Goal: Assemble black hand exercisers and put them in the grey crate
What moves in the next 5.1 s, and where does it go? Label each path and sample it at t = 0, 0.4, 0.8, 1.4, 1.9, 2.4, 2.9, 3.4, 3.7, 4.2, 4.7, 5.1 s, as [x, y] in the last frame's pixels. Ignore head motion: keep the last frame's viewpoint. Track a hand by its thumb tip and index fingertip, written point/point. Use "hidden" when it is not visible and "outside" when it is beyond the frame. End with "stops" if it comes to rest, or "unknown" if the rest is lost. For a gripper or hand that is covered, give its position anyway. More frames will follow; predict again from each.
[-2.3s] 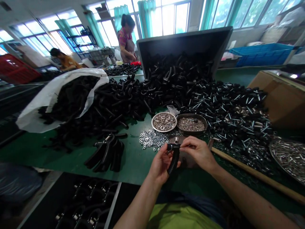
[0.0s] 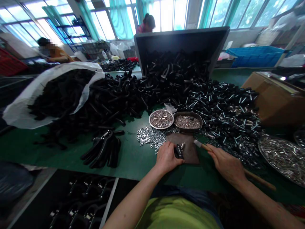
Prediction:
wooden-handled hammer: [231, 164] [242, 161] stops
black exerciser handle with spring: [179, 151] [188, 149] [190, 154] [191, 155] [195, 164] [189, 161] [184, 166] [182, 163] stops
black hooked exerciser handle: hidden hidden hidden [156, 139] [172, 159] [171, 155] [173, 163] [171, 159] stops
left hand: [184, 162]/[177, 149] [192, 156]/[184, 145] [146, 110]/[151, 107] [159, 122]/[161, 126] [193, 171]/[177, 153] [186, 163]/[171, 140] [186, 172]/[177, 149] [171, 135]/[170, 131] [158, 121]/[157, 120] [159, 122]/[159, 121] [157, 119]/[156, 119] [163, 130]/[163, 128]
right hand: [212, 154]/[209, 146] [189, 147]/[186, 140] [187, 148]/[186, 151] [193, 138]/[188, 141] [188, 158]/[185, 160] [190, 152]/[187, 155] [177, 158]/[180, 161] [177, 136]/[180, 138] [164, 121]/[165, 121] [166, 118]/[165, 118] [183, 130]/[182, 133] [182, 141]/[178, 139]

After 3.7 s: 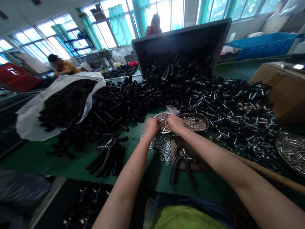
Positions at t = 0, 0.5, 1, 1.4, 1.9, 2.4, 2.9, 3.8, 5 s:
wooden-handled hammer: [255, 164] [255, 164] [255, 164] [255, 164] [255, 164] [249, 166] [227, 172] [259, 166] [259, 166]
black exerciser handle with spring: [188, 169] [188, 169] [188, 169] [188, 169] [188, 169] [190, 168] [189, 170] [179, 156] [177, 159]
black hooked exerciser handle: [175, 165] [175, 165] [175, 165] [175, 165] [177, 165] [179, 162] [177, 161] [191, 159] [192, 163]
left hand: [160, 124]/[159, 124] [161, 125]/[162, 124] [159, 123]/[159, 122] [165, 134]/[165, 132] [182, 155]/[182, 156] [182, 160]/[184, 158] [180, 164]/[179, 154] [195, 170]/[191, 157] [188, 122]/[189, 123]
right hand: [166, 124]/[167, 124] [169, 120]/[168, 121] [187, 134]/[186, 136] [186, 144]/[182, 142] [193, 146]/[189, 142] [221, 149]/[217, 143] [205, 165]/[196, 153] [199, 125]/[202, 126] [201, 124]/[198, 123]

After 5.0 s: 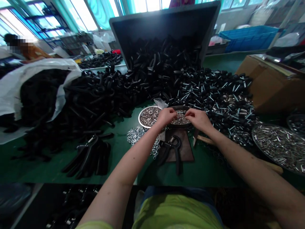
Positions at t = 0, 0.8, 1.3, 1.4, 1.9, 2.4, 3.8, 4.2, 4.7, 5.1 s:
left hand: [175, 115]/[176, 116] [157, 150]/[156, 151] [164, 147]/[164, 147] [169, 147]/[169, 146] [172, 146]/[173, 146] [172, 146]/[173, 146] [172, 149]/[172, 148] [170, 152]/[173, 147] [169, 154]/[172, 146] [167, 154]/[173, 147]
right hand: [187, 117]/[185, 116] [173, 138]/[175, 137] [174, 138]/[175, 136] [174, 138]/[174, 137] [174, 139]/[175, 136] [180, 138]/[178, 133] [173, 136]/[171, 138] stops

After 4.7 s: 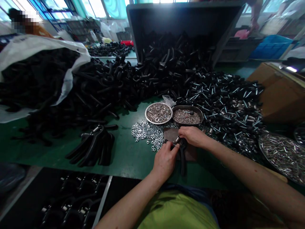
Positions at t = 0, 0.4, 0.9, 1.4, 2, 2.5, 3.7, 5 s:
wooden-handled hammer: [245, 160] [245, 160] [245, 160] [245, 157] [219, 148] [219, 157] [198, 144] hidden
black exerciser handle with spring: [172, 148] [173, 145] [174, 145] [172, 145] [172, 145] [172, 148] [80, 145] hidden
black hooked exerciser handle: [183, 156] [183, 157] [184, 157] [184, 157] [184, 156] [185, 158] [92, 146] hidden
stack of black hand exercisers: [93, 146] [93, 146] [93, 146] [93, 146] [93, 146] [93, 146] [93, 146] [93, 153]
left hand: [175, 152]/[179, 145] [173, 152]/[179, 145] [170, 153]/[178, 145] [171, 154]/[179, 145] [172, 154]/[179, 145] [172, 156]/[171, 153] [84, 143]/[82, 144] [106, 169]/[112, 152]
right hand: [181, 136]/[181, 138] [181, 136]/[180, 137] [184, 137]/[184, 133] [221, 146]/[218, 144] [205, 143]/[198, 131] [211, 156]/[201, 143] [178, 149]/[176, 140] [89, 166]/[105, 131]

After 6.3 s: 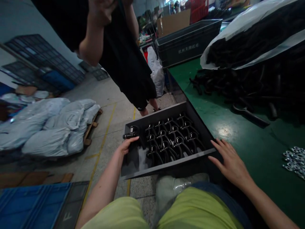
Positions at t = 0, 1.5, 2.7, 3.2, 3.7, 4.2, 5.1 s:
stack of black hand exercisers: [132, 136] [137, 147] [138, 151] [139, 148] [139, 146] [139, 147] [140, 134]
left hand: [140, 139]/[140, 140] [142, 147]/[143, 150] [142, 149]/[140, 151] [139, 144]/[149, 149] [138, 142]/[148, 143] [141, 140]/[143, 144] [143, 127]/[148, 132]
right hand: [211, 157]/[212, 142] [210, 157]/[209, 146] [211, 157]/[209, 147] [211, 157]/[209, 148] [210, 157]/[209, 148] [211, 157]/[210, 149] [208, 158]/[208, 149]

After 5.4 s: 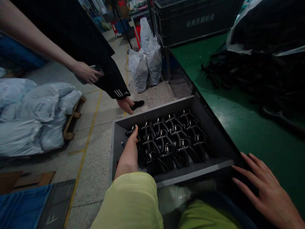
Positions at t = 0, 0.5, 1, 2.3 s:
stack of black hand exercisers: [134, 135] [133, 155] [133, 154] [133, 151]
left hand: [138, 125]/[144, 130] [138, 146]/[141, 151] [141, 145]/[148, 148] [144, 150]/[146, 151]

